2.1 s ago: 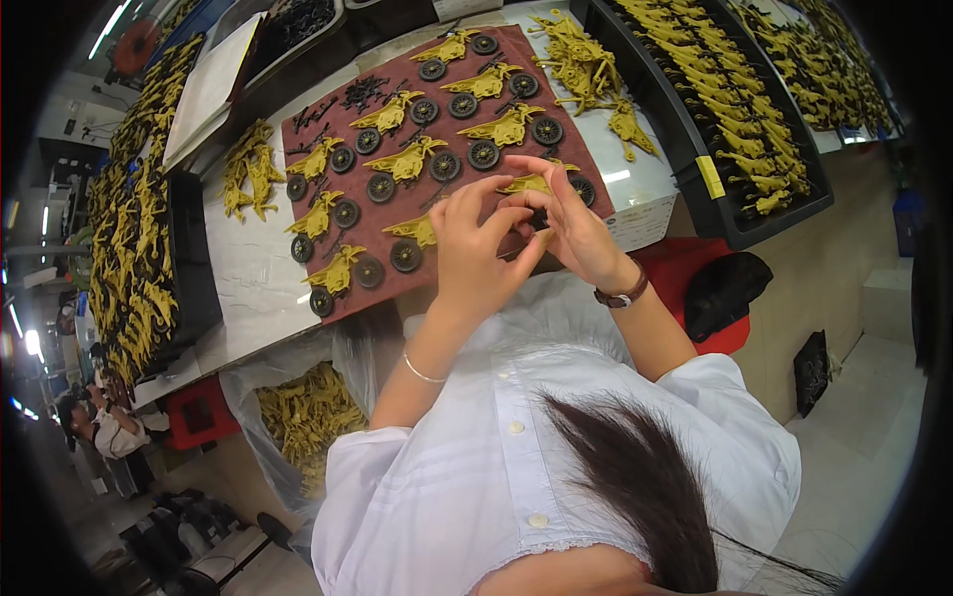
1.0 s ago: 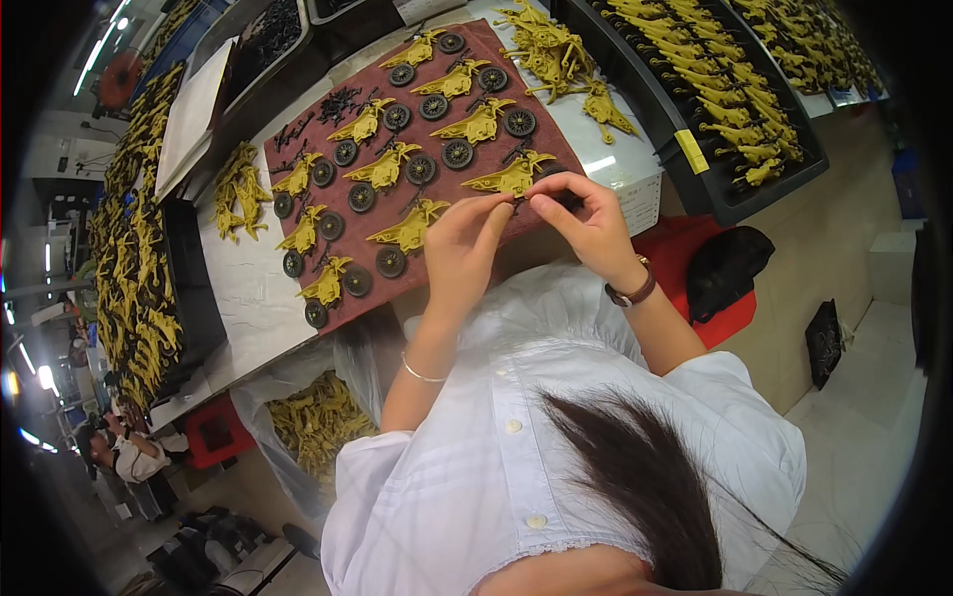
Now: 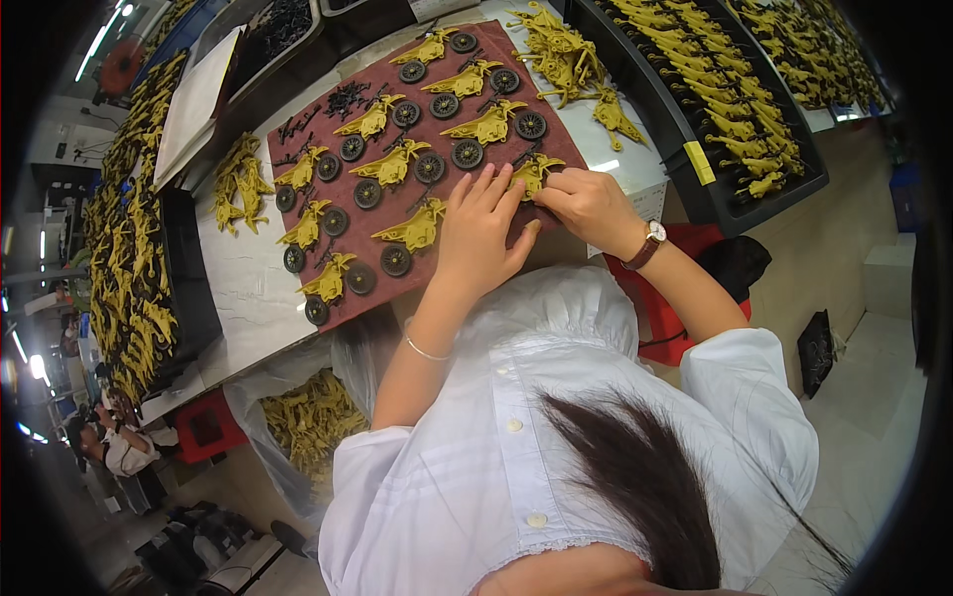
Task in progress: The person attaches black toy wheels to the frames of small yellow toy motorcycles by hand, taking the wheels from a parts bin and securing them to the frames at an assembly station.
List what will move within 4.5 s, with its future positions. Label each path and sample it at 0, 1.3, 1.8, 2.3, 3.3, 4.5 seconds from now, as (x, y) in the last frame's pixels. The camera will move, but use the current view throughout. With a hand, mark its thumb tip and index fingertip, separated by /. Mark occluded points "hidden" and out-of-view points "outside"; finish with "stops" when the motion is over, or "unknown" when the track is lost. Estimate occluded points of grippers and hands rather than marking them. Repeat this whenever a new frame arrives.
left hand: (530, 227)/(523, 184) (526, 199)/(524, 166) (508, 152)/(494, 131) (506, 173)/(481, 129) (490, 114)/(482, 95) (482, 127)/(464, 87)
right hand: (556, 208)/(539, 196) (544, 161)/(518, 157) (519, 147)/(517, 134) (508, 139)/(507, 132) (504, 63)/(469, 65) (485, 89)/(477, 88)

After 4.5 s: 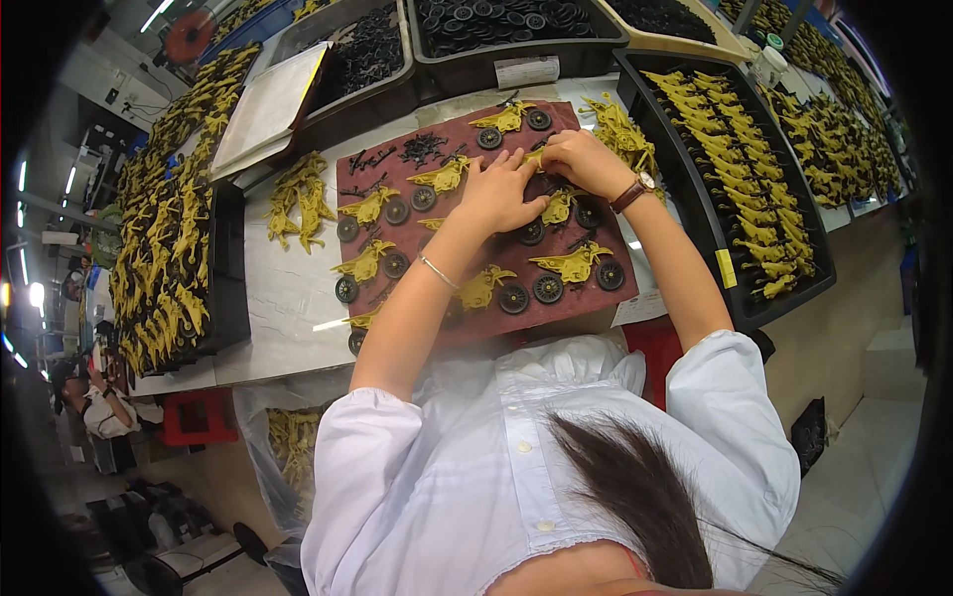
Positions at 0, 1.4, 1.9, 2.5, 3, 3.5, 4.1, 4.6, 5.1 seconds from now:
yellow motorcycle frame half: hidden hidden hidden hidden hidden hidden hidden (610, 146) (589, 124)
left hand: (543, 204)/(531, 161) (441, 158)/(423, 153) (441, 145)/(427, 145) (502, 128)/(494, 113) (505, 153)/(503, 136) (503, 154)/(501, 135) (481, 128)/(476, 122) (493, 103)/(492, 107) (480, 99)/(504, 100)
right hand: (552, 169)/(544, 166) (549, 173)/(546, 168) (534, 132)/(530, 124) (512, 124)/(501, 116) (520, 130)/(512, 127) (528, 131)/(518, 129) (617, 133)/(624, 111) (625, 161)/(626, 138) (609, 135)/(606, 113)

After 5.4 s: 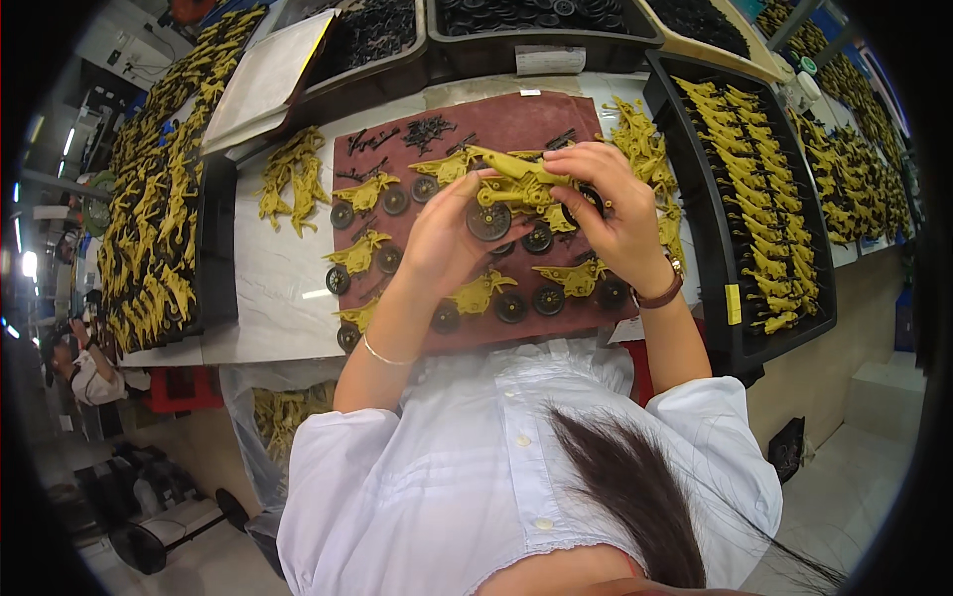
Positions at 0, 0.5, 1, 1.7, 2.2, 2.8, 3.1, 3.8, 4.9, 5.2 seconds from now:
yellow toy motorcycle with black wheels: (529, 198) (517, 242) (519, 244) (529, 245) (534, 240) (536, 244) (540, 239) (529, 252) (535, 276) (528, 228)
yellow motorcycle frame half: (523, 174) (512, 229) (519, 237) (529, 238) (538, 233) (540, 238) (544, 235) (529, 253) (537, 277) (529, 227)
left hand: (465, 175)/(503, 170) (454, 210)/(506, 207) (508, 240)/(515, 220) (508, 253)/(516, 216) (515, 273)/(518, 265) (510, 277)/(513, 274) (514, 279)/(514, 264) (496, 263)/(482, 226) (537, 294)/(533, 252) (526, 253)/(519, 215)
right hand: (566, 192)/(557, 168) (557, 234)/(542, 217) (557, 254)/(553, 231) (566, 249)/(563, 219) (546, 267)/(541, 234) (537, 279)/(536, 243) (540, 279)/(542, 238) (558, 280)/(562, 240) (549, 264)/(551, 246) (585, 231)/(589, 202)

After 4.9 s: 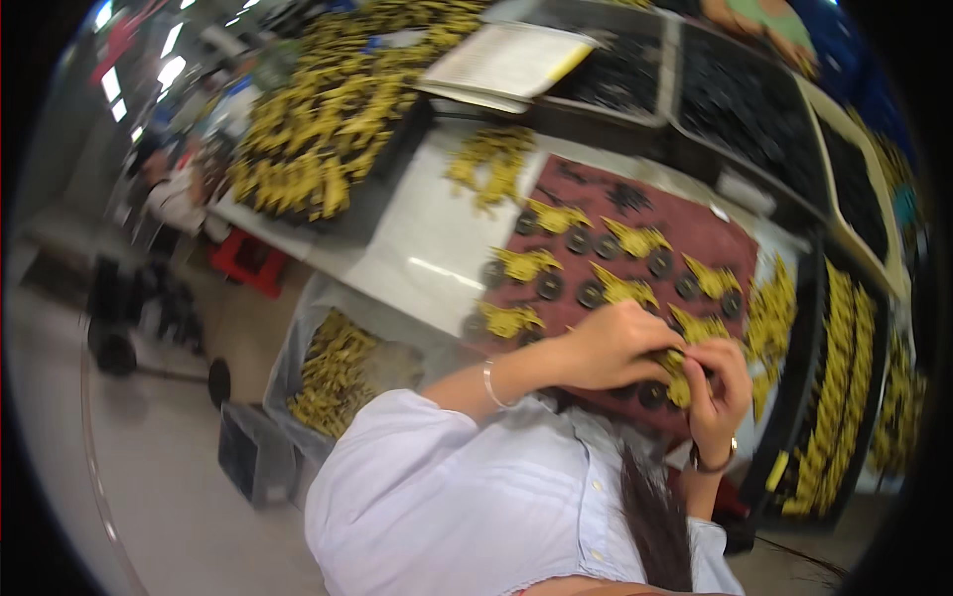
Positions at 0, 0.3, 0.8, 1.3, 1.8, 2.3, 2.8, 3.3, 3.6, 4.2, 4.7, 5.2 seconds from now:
yellow toy motorcycle with black wheels: (676, 372) (691, 333) (714, 197) (716, 230) stops
yellow toy motorcycle with black wheels: (712, 283) (712, 283) (712, 283) (712, 283) (712, 283) (712, 283) (706, 254) (672, 324) (660, 331) (670, 359) stops
yellow motorcycle frame half: (677, 374) (693, 332) (714, 193) (718, 228) stops
yellow motorcycle frame half: (762, 387) (762, 387) (762, 387) (762, 387) (782, 390) (789, 392) (772, 397) (742, 412) (755, 420) (692, 354) (685, 354) (683, 357)
left hand: (664, 386)/(680, 352) (673, 350)/(684, 317) (706, 217)/(698, 185) (713, 241)/(711, 225) (679, 283)/(678, 261) (711, 260)/(703, 252) (683, 223)/(694, 238) (640, 286)/(669, 301) (629, 292)/(658, 307) (630, 304)/(668, 325) (650, 334)/(667, 329) (652, 341)/(664, 335)
right hand: (686, 368)/(696, 356) (717, 357)/(732, 335) (749, 418)/(764, 405) (734, 400)/(757, 396) (744, 416)/(759, 405) (753, 415)/(766, 405) (733, 417)/(742, 409) (747, 424)/(754, 400) (754, 440)/(767, 414) (696, 371)/(707, 349) (692, 373)/(701, 352) (687, 379)/(703, 357)

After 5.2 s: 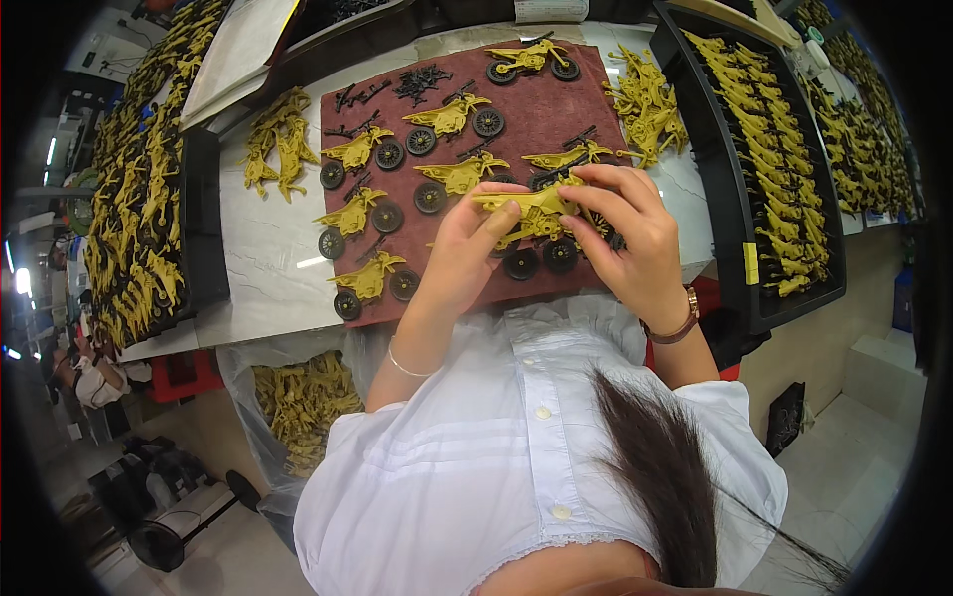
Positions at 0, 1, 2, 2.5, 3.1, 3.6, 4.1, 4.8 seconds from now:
yellow toy motorcycle with black wheels: (538, 218) (553, 233) (571, 194) (569, 197) (570, 209) (553, 232) (548, 238) (552, 240)
yellow motorcycle frame half: (535, 210) (550, 227) (576, 191) (574, 195) (577, 208) (555, 231) (547, 236) (550, 239)
left hand: (510, 207)/(523, 191) (512, 231)/(522, 202) (532, 239)/(531, 219) (529, 242)/(529, 232) (536, 246)/(528, 235) (548, 252)/(543, 207) (530, 256)/(524, 210) (533, 276)/(531, 239)
right hand: (576, 223)/(578, 190) (578, 248)/(574, 201) (565, 233)/(558, 204) (560, 240)/(555, 212) (557, 247)/(560, 222) (544, 262)/(558, 237) (556, 260)/(559, 210) (566, 269)/(574, 208)

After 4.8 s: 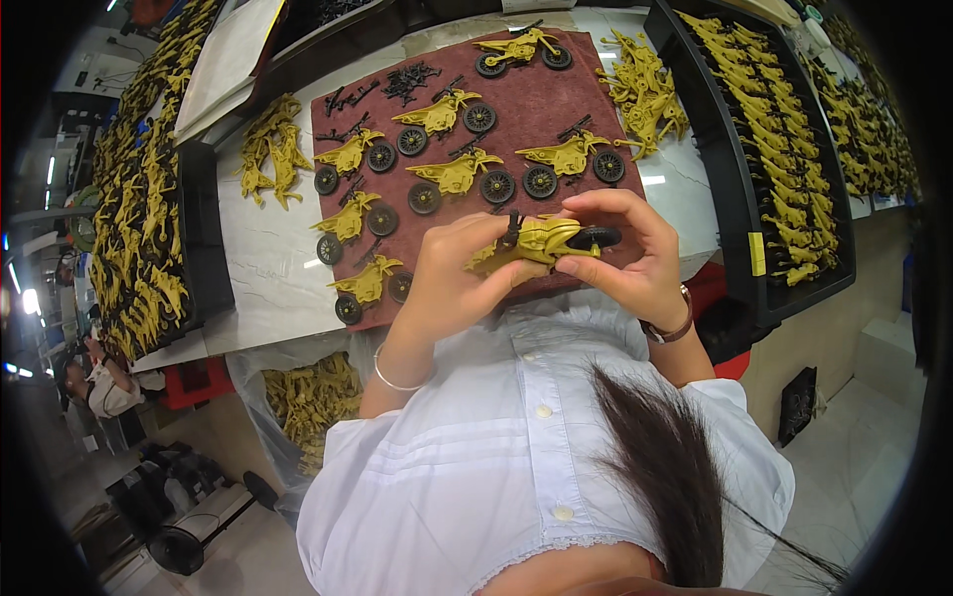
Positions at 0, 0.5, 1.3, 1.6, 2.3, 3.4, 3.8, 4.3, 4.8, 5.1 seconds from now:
yellow toy motorcycle with black wheels: (545, 240) (549, 242) (520, 216) (503, 196) (556, 90) stops
yellow toy motorcycle with black wheels: (567, 158) (567, 158) (567, 158) (567, 158) (567, 158) (516, 129) (524, 195) (541, 221) (548, 225) (549, 230)
yellow motorcycle frame half: (543, 238) (548, 242) (516, 214) (499, 194) (556, 88) stops
small black toy handlebar: (575, 127) (575, 127) (575, 127) (575, 127) (575, 127) (563, 132) (558, 135) (555, 184) (564, 187) (568, 195)
left hand: (530, 275)/(526, 237) (549, 279)/(541, 230) (521, 248)/(516, 185) (506, 236)/(496, 174) (550, 103)/(544, 65) (471, 133)/(471, 126) (479, 190)/(489, 180) (500, 209)/(511, 199) (508, 215)/(516, 203) (513, 217)/(523, 206)
right hand: (561, 268)/(567, 205) (567, 268)/(584, 204) (633, 185)/(628, 145) (649, 168)/(659, 144) (651, 153)/(673, 133) (584, 160)/(584, 140) (575, 141)/(565, 146) (570, 184)/(564, 180) (577, 196)/(571, 196) (582, 204)/(575, 199)

